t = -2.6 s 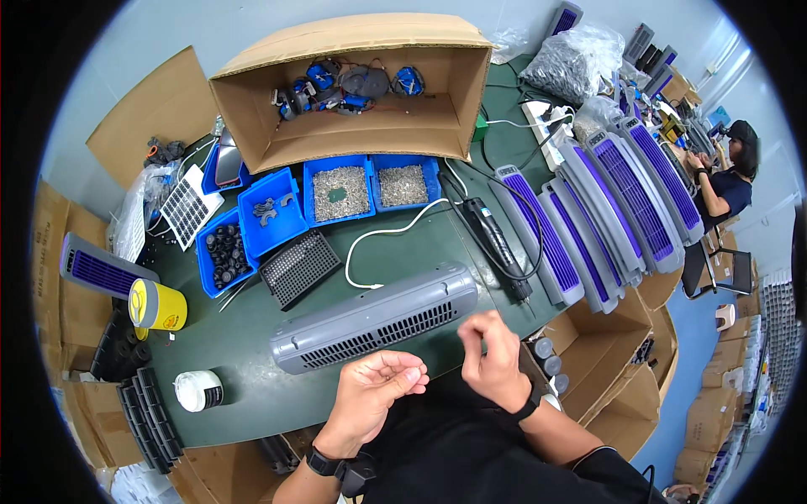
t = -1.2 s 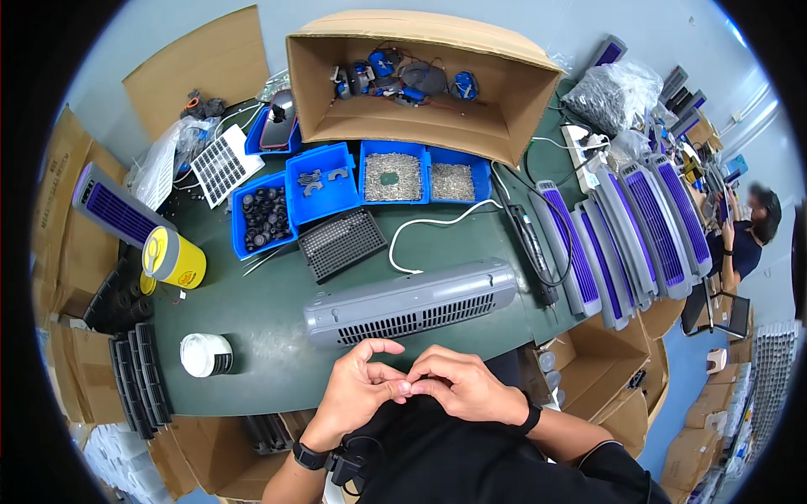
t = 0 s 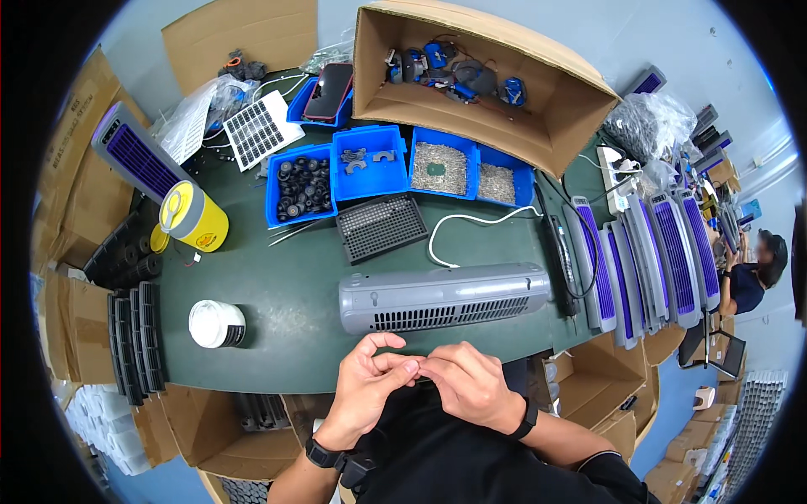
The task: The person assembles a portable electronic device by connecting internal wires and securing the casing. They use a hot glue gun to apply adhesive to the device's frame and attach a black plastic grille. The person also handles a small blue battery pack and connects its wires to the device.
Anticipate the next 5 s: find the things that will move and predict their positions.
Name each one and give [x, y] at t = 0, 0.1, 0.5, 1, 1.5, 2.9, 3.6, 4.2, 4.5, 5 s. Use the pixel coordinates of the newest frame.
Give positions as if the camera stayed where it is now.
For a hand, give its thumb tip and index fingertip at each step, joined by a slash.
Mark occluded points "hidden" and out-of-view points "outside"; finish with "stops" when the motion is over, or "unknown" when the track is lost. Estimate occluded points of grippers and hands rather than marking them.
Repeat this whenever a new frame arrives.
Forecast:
left hand: [410, 361]/[400, 342] [403, 363]/[394, 345] [352, 363]/[338, 346] [342, 365]/[330, 353] [338, 291]/[340, 265] [408, 267]/[419, 247] [440, 267]/[443, 244] [421, 186]/[427, 181] [425, 181]/[432, 176] [431, 178]/[440, 179]
right hand: [431, 370]/[425, 361] [428, 370]/[421, 363] [388, 332]/[389, 328] [383, 328]/[386, 322] [463, 351]/[470, 349] [501, 325]/[510, 327] [494, 329]/[505, 329] [546, 307]/[555, 292] [547, 289]/[565, 261] [546, 285]/[566, 250]

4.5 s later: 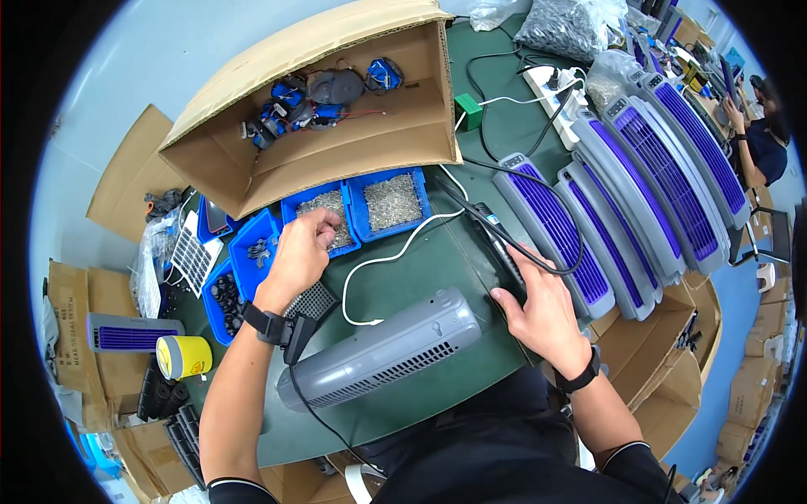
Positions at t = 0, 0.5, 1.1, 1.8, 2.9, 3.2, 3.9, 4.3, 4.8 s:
gray and purple tower fan: [381, 352] [381, 352] [381, 352] [396, 342] [437, 325] [432, 327] [450, 323] [438, 331] [428, 336]
black electric screwdriver: [503, 252] [503, 251] [533, 244] [582, 377] [535, 358] [523, 295] [551, 373] [518, 387] [464, 352]
left hand: [326, 236]/[332, 226] [322, 237]/[332, 232] [421, 300]/[437, 259] [365, 397]/[333, 338] [409, 390]/[369, 331] [406, 394]/[366, 333] [424, 372]/[385, 316] [387, 367]/[368, 342] [390, 364]/[372, 342]
right hand: [502, 294]/[514, 250] [504, 285]/[514, 234] [528, 289]/[551, 230] [558, 411]/[560, 324] [465, 362]/[493, 330] [460, 317]/[483, 293] [492, 408]/[500, 345] [469, 414]/[482, 358] [407, 389]/[420, 340]

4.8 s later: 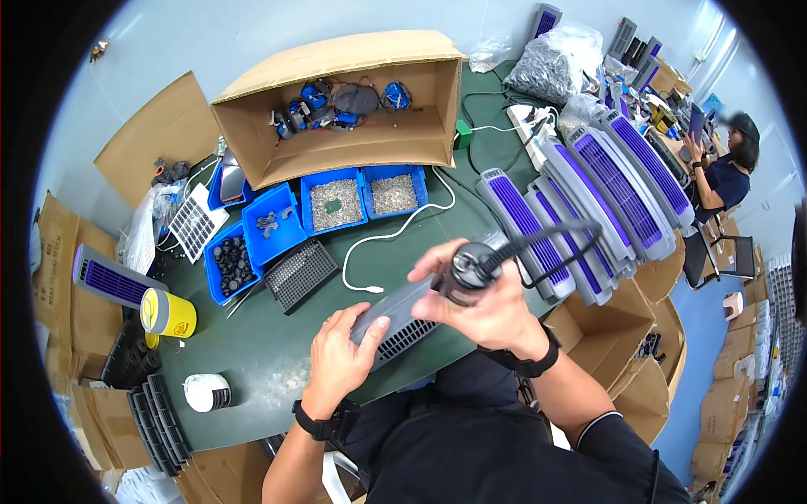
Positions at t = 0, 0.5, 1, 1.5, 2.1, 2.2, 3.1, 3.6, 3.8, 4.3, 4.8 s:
gray and purple tower fan: [414, 310] [422, 305] [415, 309] [450, 276] [438, 285] [438, 285] [410, 323] [406, 321] [409, 314] [390, 336] [386, 339]
black electric screwdriver: [462, 276] [475, 293] [450, 326] [384, 333] [397, 362] [399, 363] [344, 285] [358, 277] [359, 324] [352, 300] [346, 299]
left hand: [384, 323]/[365, 310] [389, 324]/[368, 310] [371, 316]/[367, 310] [363, 319]/[366, 316] [363, 315]/[367, 316] [363, 315]/[367, 316] [397, 359]/[339, 306] stops
right hand: [413, 311]/[425, 270] [417, 327]/[441, 292] [435, 374]/[421, 312] [334, 359]/[352, 333] [339, 393]/[362, 349] [340, 395]/[362, 351] [317, 312]/[334, 268] [322, 296]/[337, 264] [325, 359]/[335, 306] [317, 328]/[335, 289] [311, 338]/[327, 297]

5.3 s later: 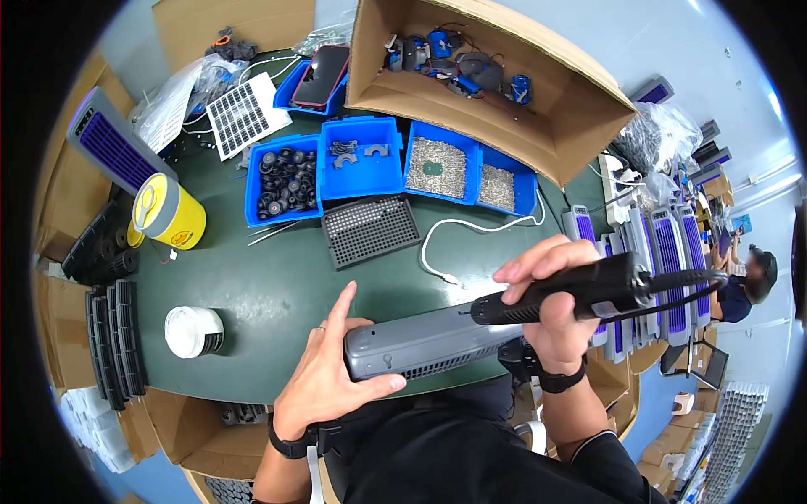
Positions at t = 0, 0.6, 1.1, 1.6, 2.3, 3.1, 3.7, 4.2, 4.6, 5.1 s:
gray and purple tower fan: [448, 339] [439, 341] [435, 343] [422, 342] [422, 341] [436, 356] [426, 350] [420, 329] [419, 332] [464, 341]
black electric screwdriver: [561, 292] [532, 309] [586, 296] [594, 277] [574, 284] [578, 272] [553, 275] stops
left hand: [401, 384]/[348, 286] [405, 382]/[348, 291] [378, 385]/[323, 288] [360, 391]/[306, 288] [362, 391]/[307, 291] [357, 396]/[331, 347] [345, 389]/[296, 315] [283, 296]/[323, 325] [284, 300]/[324, 329] [309, 290]/[351, 321]
right hand: [549, 312]/[542, 263] [451, 332]/[493, 285] [565, 325]/[565, 264] [564, 272]/[577, 250] [514, 289]/[549, 263] [591, 231]/[585, 231] [526, 317]/[511, 293] [506, 332]/[501, 290] [507, 332]/[501, 291] [577, 361]/[550, 302]

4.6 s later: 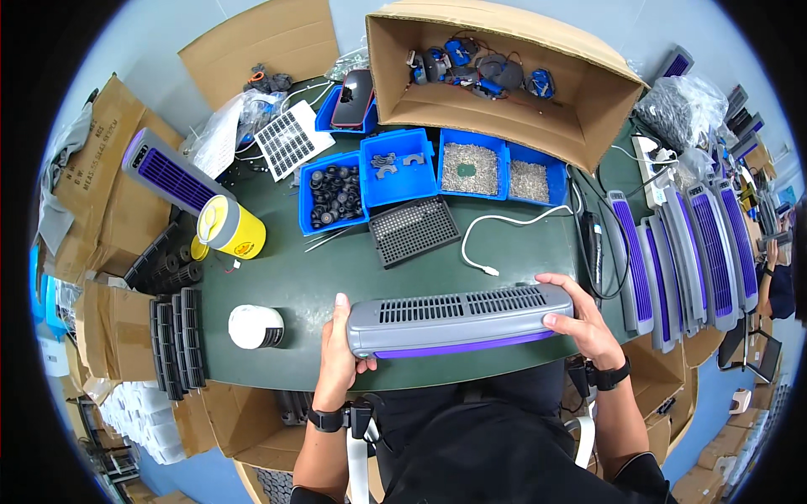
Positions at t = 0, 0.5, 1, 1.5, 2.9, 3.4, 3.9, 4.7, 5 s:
gray and purple tower fan: [460, 321] [500, 328] [716, 423] [633, 356] hidden hidden hidden hidden hidden
left hand: [336, 295]/[376, 323] [358, 286]/[399, 314] outside outside/[639, 485] unknown
right hand: [544, 320]/[539, 280] [610, 345]/[586, 288] unknown

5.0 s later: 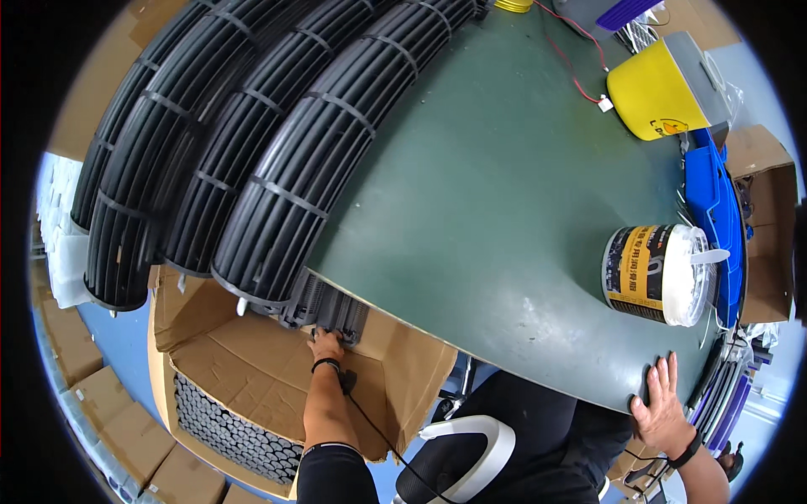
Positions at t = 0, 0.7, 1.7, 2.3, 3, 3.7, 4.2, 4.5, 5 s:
gray fan casing shell: hidden hidden [585, 499] [705, 341] [684, 332] [696, 336] stops
gray fan casing shell: hidden [366, 336] outside [697, 412] [679, 393] [658, 375] [655, 373] [653, 371] [658, 381]
black cylindrical fan rotor: [328, 136] [328, 136] [328, 136] [328, 136] [328, 136] [328, 136] [328, 136] [341, 33] outside
left hand: [336, 346]/[338, 338] [373, 351]/[356, 340] outside [719, 423]/[720, 385] [687, 391]/[718, 353] [731, 255]/[772, 158] [189, 130]/[154, 81] [315, 124]/[263, 51] [250, 118]/outside
right hand: [637, 411]/[626, 400] [621, 406]/[600, 397] [678, 472]/[571, 434] [716, 375]/[702, 366] [693, 388]/[703, 353] [696, 398]/[710, 348] [694, 397]/[708, 348] [692, 398]/[706, 348] [686, 396]/[701, 351]

